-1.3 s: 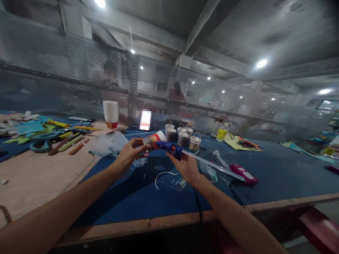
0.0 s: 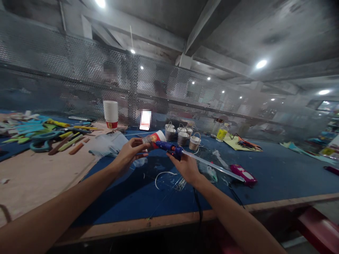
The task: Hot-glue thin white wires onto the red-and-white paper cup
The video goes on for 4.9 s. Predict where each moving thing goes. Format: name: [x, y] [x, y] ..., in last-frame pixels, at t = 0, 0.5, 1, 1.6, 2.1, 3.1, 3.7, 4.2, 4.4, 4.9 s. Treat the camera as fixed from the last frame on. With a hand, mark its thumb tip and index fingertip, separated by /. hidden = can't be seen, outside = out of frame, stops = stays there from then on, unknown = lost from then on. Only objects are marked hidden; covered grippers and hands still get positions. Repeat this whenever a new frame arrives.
red-and-white paper cup: [154, 139] [154, 139] [154, 139] [153, 139] [152, 138] [151, 135] [159, 144] [166, 164] [166, 167] [161, 152]
blue hot glue gun: [170, 148] [170, 149] [169, 149] [170, 149] [169, 149] [176, 151] [176, 158] [183, 167] stops
left hand: [152, 143]/[146, 142] [151, 143]/[144, 141] [151, 142]/[143, 140] [149, 141]/[142, 140] [148, 141]/[142, 141] [146, 139]/[138, 137] [153, 146]/[152, 143] [157, 160]/[160, 156] [158, 162]/[160, 157] [157, 151]/[154, 148]
right hand: [168, 154]/[171, 151] [168, 154]/[171, 152] [168, 155]/[171, 153] [168, 155]/[171, 154] [168, 156]/[171, 154] [173, 152]/[180, 160] [179, 149]/[183, 153] [166, 153]/[159, 150] [168, 155]/[164, 156] [168, 147]/[168, 147]

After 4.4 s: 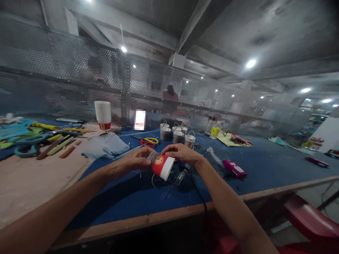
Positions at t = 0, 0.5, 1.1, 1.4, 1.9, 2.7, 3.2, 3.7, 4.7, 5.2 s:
red-and-white paper cup: [162, 165] [156, 151] [154, 144] [153, 144] [153, 144] [153, 145] [154, 145] [155, 146] [152, 141] [157, 142]
left hand: [153, 161]/[156, 156] [152, 150]/[149, 147] [149, 146]/[145, 143] [148, 145]/[144, 142] [148, 145]/[144, 143] [148, 145]/[145, 146] [148, 145]/[147, 147] [149, 146]/[150, 146] [144, 141]/[148, 143] [149, 146]/[152, 145]
right hand: [163, 154]/[160, 154] [163, 146]/[163, 146] [154, 158]/[151, 156] [156, 158]/[152, 156] [157, 158]/[152, 156] [157, 159]/[152, 158] [157, 159]/[153, 158] [158, 158]/[154, 157] [154, 154]/[159, 151] [162, 145]/[165, 145]

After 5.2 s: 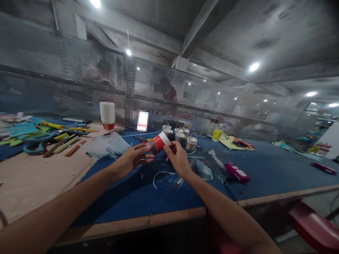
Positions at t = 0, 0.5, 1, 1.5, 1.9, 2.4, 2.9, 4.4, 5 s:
red-and-white paper cup: [160, 143] [156, 140] [156, 145] [158, 148] [154, 142] [151, 139] [153, 141] [155, 144] [155, 144]
blue hot glue gun: hidden hidden hidden [178, 160] [176, 159] [183, 139] [175, 143] [170, 149] [171, 149]
left hand: [152, 146]/[154, 146] [151, 147]/[148, 141] [154, 150]/[150, 144] [151, 147]/[154, 147] [147, 143]/[148, 144] [145, 141]/[145, 142] [148, 144]/[147, 145] [151, 147]/[147, 148] [151, 146]/[147, 147]
right hand: [164, 146]/[167, 146] [157, 152]/[157, 148] [160, 152]/[160, 152] [177, 139]/[178, 140] [174, 158]/[181, 162] [183, 139]/[182, 148] [171, 150]/[173, 155] [168, 154]/[171, 152] [169, 155]/[171, 152]

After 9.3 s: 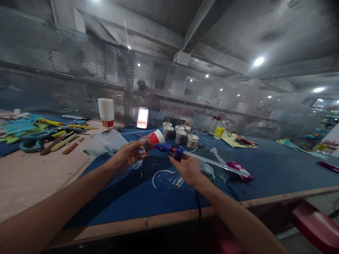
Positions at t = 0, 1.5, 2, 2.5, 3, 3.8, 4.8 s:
red-and-white paper cup: [153, 140] [151, 139] [150, 138] [150, 136] [154, 140] [159, 150] [154, 142]
blue hot glue gun: [169, 150] [169, 150] [170, 149] [177, 150] [177, 158] hidden hidden
left hand: [148, 141]/[146, 144] [144, 140]/[144, 144] [141, 139]/[145, 143] [141, 137]/[140, 141] [148, 141]/[146, 143] [155, 152]/[151, 148] [150, 144]/[146, 144]
right hand: [169, 155]/[172, 154] [168, 156]/[172, 156] [167, 153]/[172, 162] [174, 151]/[182, 160] [177, 152]/[184, 156] [164, 149]/[162, 149] [156, 158]/[158, 158]

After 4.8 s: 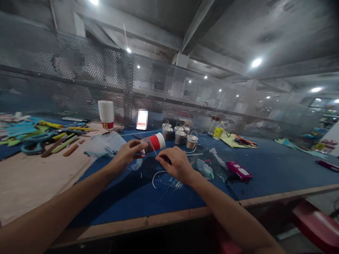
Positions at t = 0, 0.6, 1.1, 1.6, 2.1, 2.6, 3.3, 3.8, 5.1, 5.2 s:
right hand: [156, 158]/[158, 159] [157, 158]/[158, 159] [156, 159]/[157, 160] [156, 160]/[157, 160] [156, 160]/[157, 160] [155, 163]/[156, 163] [156, 161]/[157, 161] [158, 160]/[159, 161] [167, 145]/[168, 150] [167, 144]/[168, 149]

